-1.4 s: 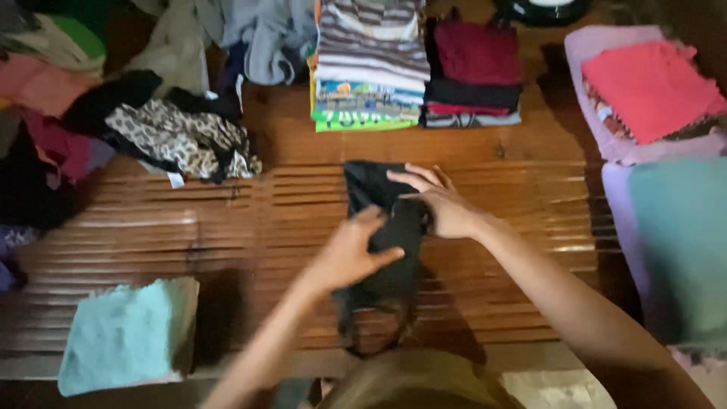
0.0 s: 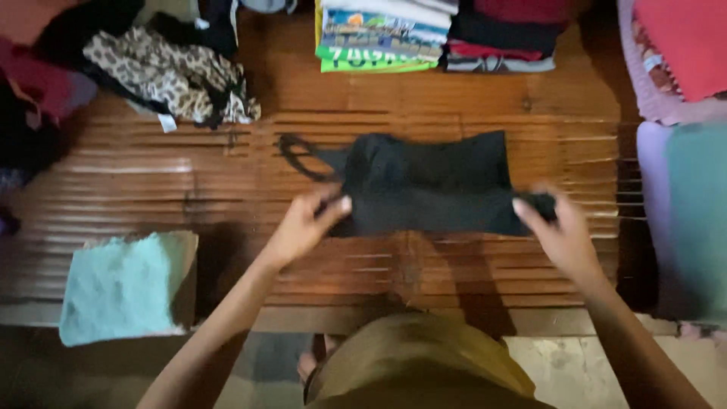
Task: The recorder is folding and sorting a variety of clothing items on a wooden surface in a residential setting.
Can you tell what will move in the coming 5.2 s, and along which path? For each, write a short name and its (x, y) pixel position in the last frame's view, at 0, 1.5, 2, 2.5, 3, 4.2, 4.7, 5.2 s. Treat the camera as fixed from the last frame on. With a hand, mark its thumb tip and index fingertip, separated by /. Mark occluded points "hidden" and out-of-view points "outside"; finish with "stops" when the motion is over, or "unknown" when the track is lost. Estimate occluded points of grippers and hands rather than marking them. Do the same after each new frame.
black strappy camisole: (426, 187) (427, 199) (427, 218) (428, 210) (415, 198) (426, 213) (447, 211) (438, 207)
left hand: (348, 205)/(350, 193) (382, 205)/(374, 168) (386, 193)/(374, 180) (390, 184)/(386, 183) (364, 173)/(368, 166) (397, 203)/(400, 194) (405, 214)/(407, 165) (429, 224)/(425, 173)
right hand: (517, 209)/(525, 213) (460, 168)/(465, 144) (403, 239)/(388, 195) (395, 261)/(391, 210) (435, 269)/(418, 221) (437, 155)/(442, 130) (510, 166)/(531, 160) (508, 216)/(505, 213)

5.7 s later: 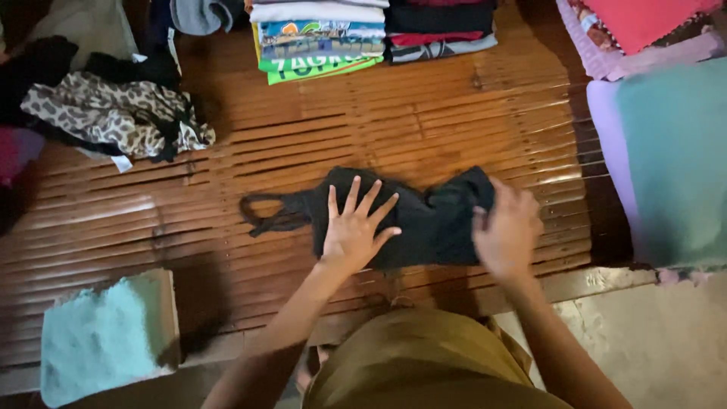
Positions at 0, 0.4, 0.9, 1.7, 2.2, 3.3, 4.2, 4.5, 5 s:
black strappy camisole: (409, 222) (410, 220) (422, 225) (406, 239) (435, 233) (458, 196) (459, 199) (455, 193) (439, 197)
left hand: (401, 235)/(399, 194) (393, 216)/(374, 176) (372, 203)/(367, 165) (257, 224)/(234, 212) (244, 265)/(249, 257) (434, 193)/(447, 187) (403, 173)/(423, 195) (433, 256)/(437, 213) (446, 252)/(442, 205)
right hand: (479, 211)/(496, 180) (446, 202)/(458, 168) (370, 207)/(382, 167) (313, 262)/(310, 221) (362, 276)/(353, 222) (416, 264)/(405, 248) (389, 277)/(382, 229) (430, 238)/(426, 221) (462, 157)/(494, 135)

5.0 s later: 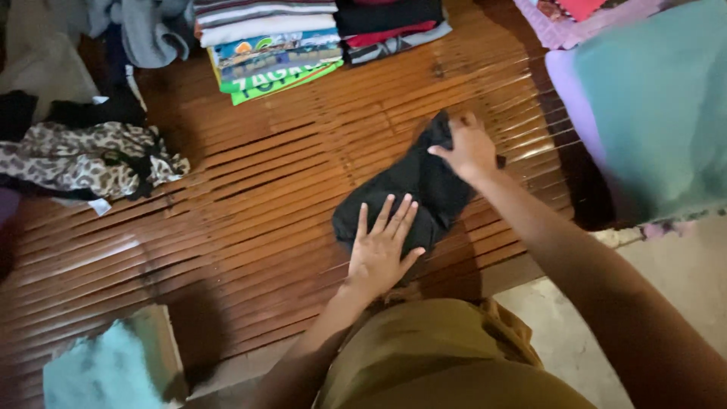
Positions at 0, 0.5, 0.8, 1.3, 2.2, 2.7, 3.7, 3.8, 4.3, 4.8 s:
black strappy camisole: (411, 195) (405, 199) (384, 231) (383, 228) (381, 122) (407, 7) (403, 5) (405, 13) outside outside
left hand: (423, 248)/(412, 203) (417, 255)/(404, 218) (365, 292)/(374, 282) (332, 260)/(363, 230) (330, 76)/(341, 100) outside outside outside (340, 126)/(306, 77) (313, 275)/(280, 244)
right hand: (430, 153)/(457, 127) (404, 185)/(424, 169) (355, 244)/(373, 215) (374, 300)/(370, 221) (432, 84)/(421, 88) outside outside outside (467, 30)/outside (304, 256)/(285, 228)

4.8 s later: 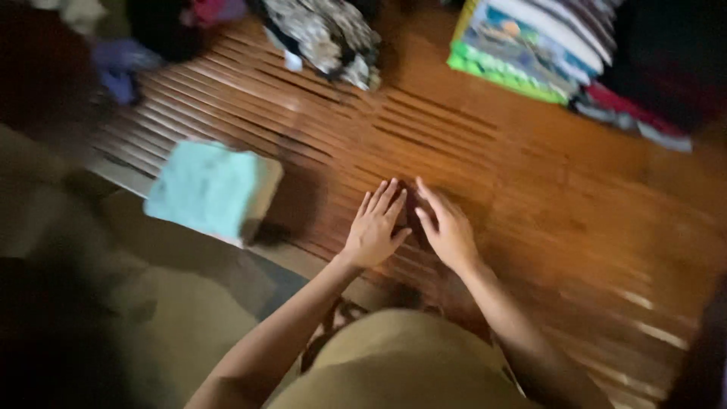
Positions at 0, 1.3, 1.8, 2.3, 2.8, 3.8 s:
leopard-print camisole with black lace trim: (324, 36) (483, 148) (478, 161) (554, 248) (567, 294) (549, 205)
left hand: (408, 230)/(402, 188) (485, 247)/(496, 217) (456, 198)/(474, 203) (464, 206)/(462, 215) outside (548, 260)/(552, 282)
right hand: (415, 211)/(417, 179) (526, 233)/(519, 224) (521, 235)/(526, 230) (724, 227)/(718, 214) (523, 248)/(508, 237) (534, 225)/(527, 216)

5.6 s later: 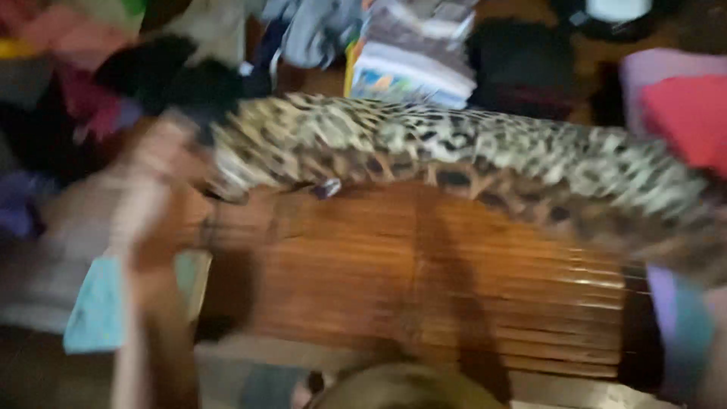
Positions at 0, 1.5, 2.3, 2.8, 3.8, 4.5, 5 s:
leopard-print camisole with black lace trim: (454, 153) (424, 201) (419, 206) (322, 194) (390, 228) (423, 158) (400, 108)
left hand: (221, 176)/(214, 160) (153, 65)/(143, 31) (449, 65)/(445, 73) (148, 70)/(165, 85) (227, 160)/(236, 140) (120, 85)/(127, 82) (125, 25)/(151, 22)

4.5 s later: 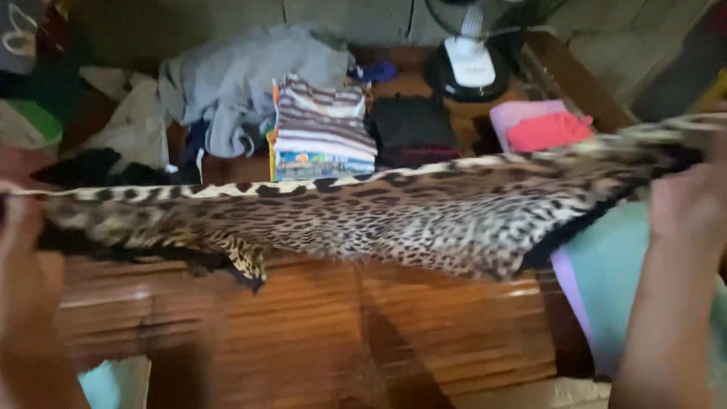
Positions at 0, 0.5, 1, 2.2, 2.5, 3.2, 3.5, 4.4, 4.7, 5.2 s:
leopard-print camisole with black lace trim: (369, 218) (342, 178) (363, 269) (371, 268) (384, 267) (377, 280) (372, 294) (344, 301) (397, 287) (382, 295)
left hand: (66, 184)/(73, 180) (72, 128)/(99, 124) (215, 380)/(217, 372) (255, 273)/(237, 260) (273, 216)/(266, 197) (267, 310)/(266, 290) (296, 311)/(285, 273) (328, 312)/(328, 296) (294, 317)/(300, 299) (317, 359)/(312, 318)
right hand: (709, 135)/(702, 124) (604, 149)/(614, 134) (547, 323)/(549, 331) (494, 251)/(504, 251) (464, 199)/(461, 186) (505, 280)/(520, 274) (495, 287)/(501, 285) (413, 298)/(428, 285) (445, 277)/(450, 260) (351, 303)/(367, 269)

